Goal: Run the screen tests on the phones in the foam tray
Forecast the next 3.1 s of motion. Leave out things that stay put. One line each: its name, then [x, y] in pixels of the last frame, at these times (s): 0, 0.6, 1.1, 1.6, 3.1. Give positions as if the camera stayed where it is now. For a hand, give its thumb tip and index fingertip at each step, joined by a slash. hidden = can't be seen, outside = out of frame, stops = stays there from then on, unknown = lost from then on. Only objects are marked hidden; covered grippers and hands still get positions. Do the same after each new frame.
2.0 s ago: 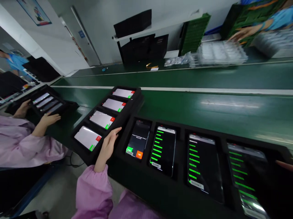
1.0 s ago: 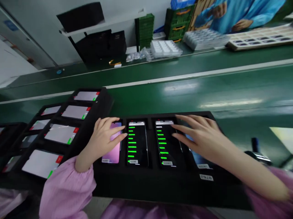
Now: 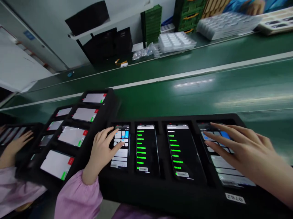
black foam tray with four phones: [164, 152] [164, 152] [164, 152] [164, 152] [163, 100]
left hand: [120, 141]/[118, 130] [118, 141]/[117, 134] [140, 139]/[139, 128] [140, 142]/[138, 131] [121, 113]/[117, 104]
right hand: [214, 147]/[203, 134] [169, 135]/[169, 127] [176, 137]/[172, 132] [175, 137]/[170, 132] unknown

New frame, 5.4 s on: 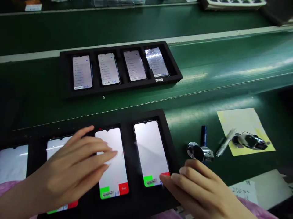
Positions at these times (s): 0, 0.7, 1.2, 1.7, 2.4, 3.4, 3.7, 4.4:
clear screen film with label: [152, 152] [139, 120] [141, 148] [144, 142] stops
clear screen film with label: [112, 163] [112, 163] [112, 163] [69, 201] [112, 122] [109, 155] stops
clear screen film with label: [59, 149] [59, 149] [59, 149] [59, 149] [59, 149] [58, 167] [29, 213] [69, 141]
left hand: [100, 160]/[113, 155] [87, 131]/[88, 135] outside outside/[31, 218] [50, 135]/[53, 132] [21, 212]/[31, 218] outside [8, 139]/[19, 138]
right hand: [177, 180]/[161, 180] [151, 114]/[155, 116] [151, 158]/[149, 164] unknown

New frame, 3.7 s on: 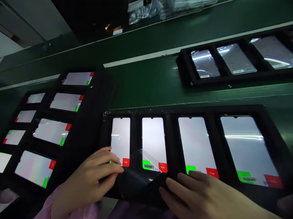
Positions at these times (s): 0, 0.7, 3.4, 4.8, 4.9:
clear screen film with label: [140, 173] [152, 128] [153, 143] stops
clear screen film with label: [120, 141] [120, 141] [121, 142] [119, 120] [118, 122]
left hand: [115, 167]/[125, 172] [114, 119]/[114, 120] [89, 150]/[89, 134] [103, 152]/[106, 137] [99, 156]/[103, 142]
right hand: [169, 192]/[163, 186] [161, 122]/[161, 124] [122, 169]/[131, 171] [124, 121]/[129, 121] [124, 122]/[129, 123]

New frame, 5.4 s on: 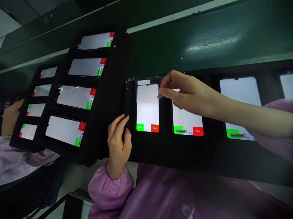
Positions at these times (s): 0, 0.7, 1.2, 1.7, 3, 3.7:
clear screen film with label: [147, 97] [150, 106] stops
left hand: [126, 128]/[129, 116] [133, 142]/[140, 129] [156, 137]/[171, 124] [173, 112]/[175, 98] [176, 125]/[178, 110] [142, 138]/[143, 123]
right hand: [157, 90]/[161, 91] [219, 148]/[204, 138] outside [268, 105]/[250, 96] unknown

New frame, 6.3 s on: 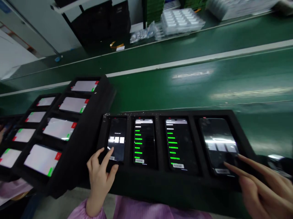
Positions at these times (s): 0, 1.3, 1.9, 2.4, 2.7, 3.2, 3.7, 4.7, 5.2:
left hand: [114, 162]/[112, 150] [114, 162]/[112, 150] [137, 161]/[135, 146] [143, 165]/[138, 149] [144, 168]/[141, 152] [143, 167]/[141, 151] [142, 167]/[141, 151] [141, 154]/[136, 141] [123, 162]/[117, 149]
right hand: [240, 176]/[225, 160] [200, 171]/[192, 156] [192, 169]/[186, 158] [193, 169]/[186, 158] [192, 167]/[186, 158] [193, 165]/[187, 158] [194, 164]/[187, 159] [247, 175]/[228, 158] [254, 180]/[235, 165]

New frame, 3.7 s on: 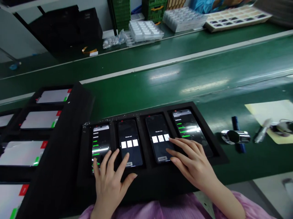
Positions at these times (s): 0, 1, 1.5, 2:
left hand: [131, 170]/[127, 154] [127, 158]/[121, 146] [110, 171]/[101, 159] [109, 176]/[100, 163]
right hand: [173, 154]/[167, 151] [209, 152]/[195, 141] [213, 154]/[201, 146] [227, 166]/[208, 155]

